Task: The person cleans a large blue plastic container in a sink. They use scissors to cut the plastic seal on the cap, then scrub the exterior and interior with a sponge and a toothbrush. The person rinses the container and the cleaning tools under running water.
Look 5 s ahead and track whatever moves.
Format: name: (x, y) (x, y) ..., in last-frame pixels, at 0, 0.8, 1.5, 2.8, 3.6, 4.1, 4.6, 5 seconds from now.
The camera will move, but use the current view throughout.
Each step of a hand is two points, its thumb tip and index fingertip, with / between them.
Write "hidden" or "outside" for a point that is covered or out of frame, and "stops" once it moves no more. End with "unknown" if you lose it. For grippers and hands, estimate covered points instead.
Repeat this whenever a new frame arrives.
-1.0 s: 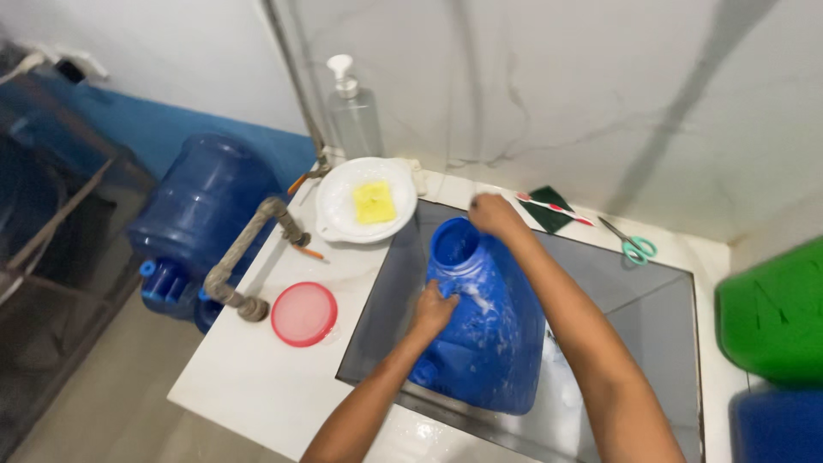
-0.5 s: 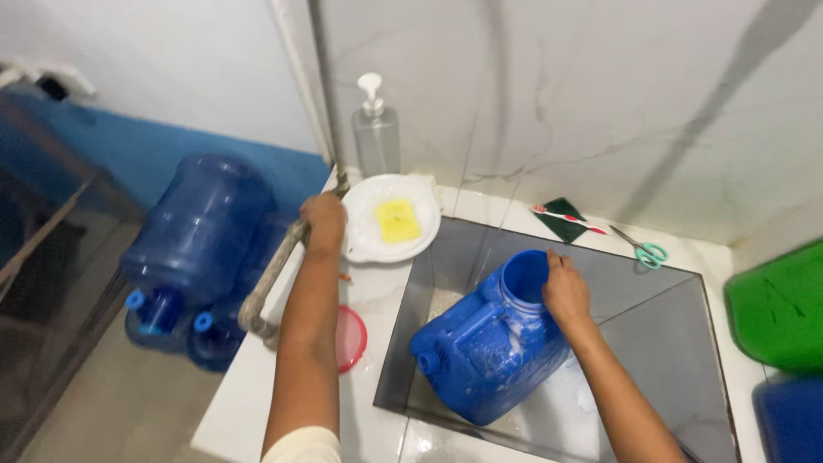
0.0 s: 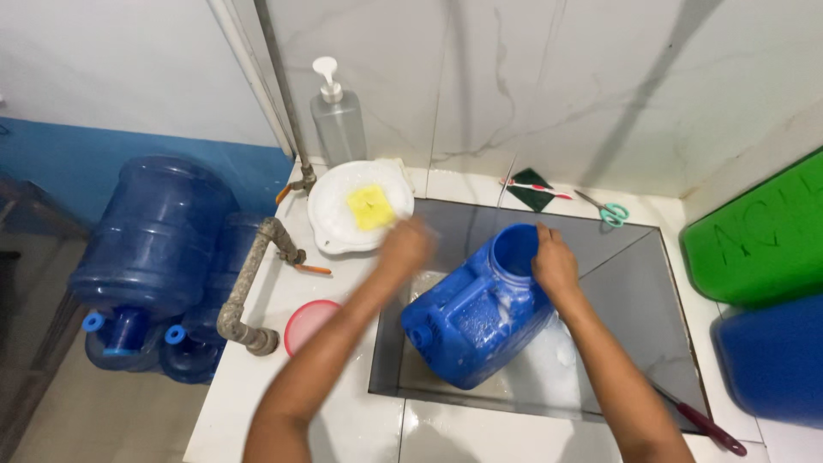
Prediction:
large blue plastic container: (482, 313) (480, 310) (518, 283) (502, 306) (540, 294) (547, 299) (543, 303) (499, 298)
red and white toothbrush: (536, 189) (536, 189) (536, 189) (538, 246) (569, 277) (623, 313) (585, 231) (555, 191)
left hand: (430, 241)/(413, 228) (454, 291)/(442, 293) (513, 248)/(502, 234) (491, 280)/(470, 274) (546, 287)/(536, 274) (554, 280)/(546, 270) (535, 307)/(526, 294) (485, 281)/(471, 274)
right hand: (543, 256)/(541, 225) (496, 208)/(489, 220) (490, 205)/(484, 212) (545, 278)/(543, 252) (589, 323)/(581, 286) (630, 356)/(628, 318) (615, 241)/(595, 231) (512, 188)/(503, 184)

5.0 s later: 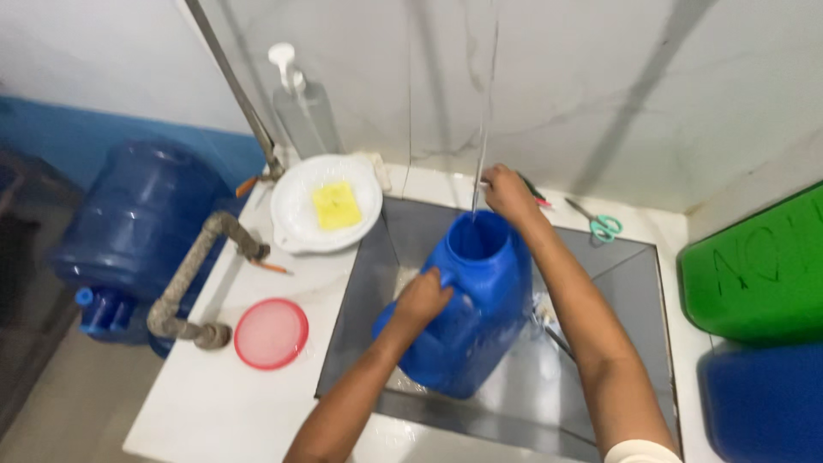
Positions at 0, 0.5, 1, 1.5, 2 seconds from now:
large blue plastic container: (463, 309) (456, 307) (485, 293) (503, 307) (511, 307)
left hand: (450, 289)/(438, 280) (428, 282)/(415, 274) (485, 261)/(479, 236) (517, 283)/(528, 263) (520, 283)/(537, 265)
right hand: (491, 192)/(482, 187) (478, 218)/(473, 225) (471, 207)/(466, 216) (469, 209)/(464, 213) (476, 214)/(470, 220)

